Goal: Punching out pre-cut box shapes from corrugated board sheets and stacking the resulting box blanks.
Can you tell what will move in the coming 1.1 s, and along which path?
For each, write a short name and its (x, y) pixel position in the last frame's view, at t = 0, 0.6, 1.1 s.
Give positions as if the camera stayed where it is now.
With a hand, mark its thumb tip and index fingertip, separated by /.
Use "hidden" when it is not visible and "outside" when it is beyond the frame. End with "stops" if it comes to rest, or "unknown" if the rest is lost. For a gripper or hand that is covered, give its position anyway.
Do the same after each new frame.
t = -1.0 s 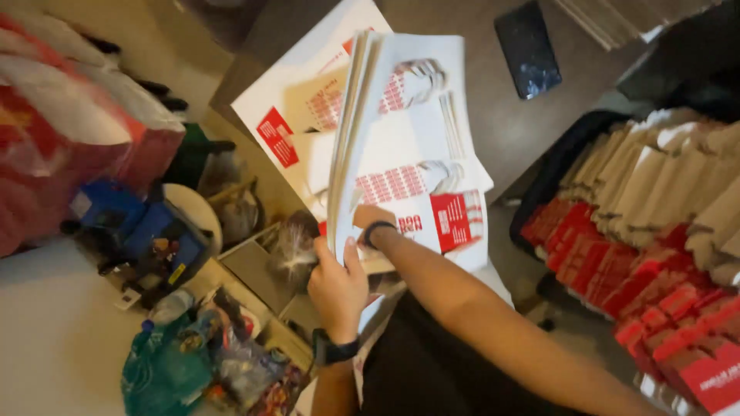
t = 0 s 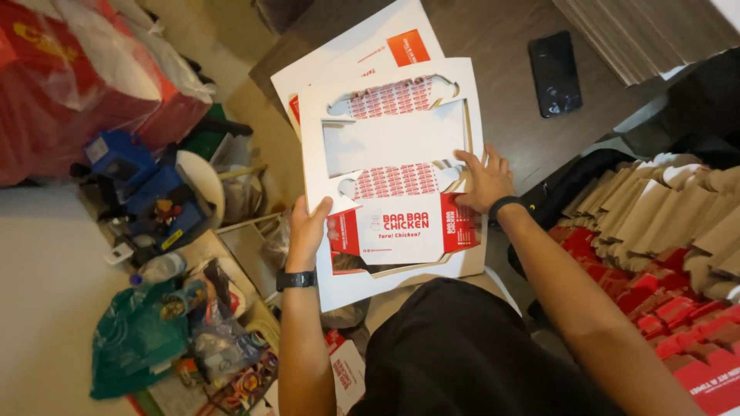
right hand: (455, 203)/(460, 155) (463, 232)/(494, 222) (491, 226)/(507, 219)

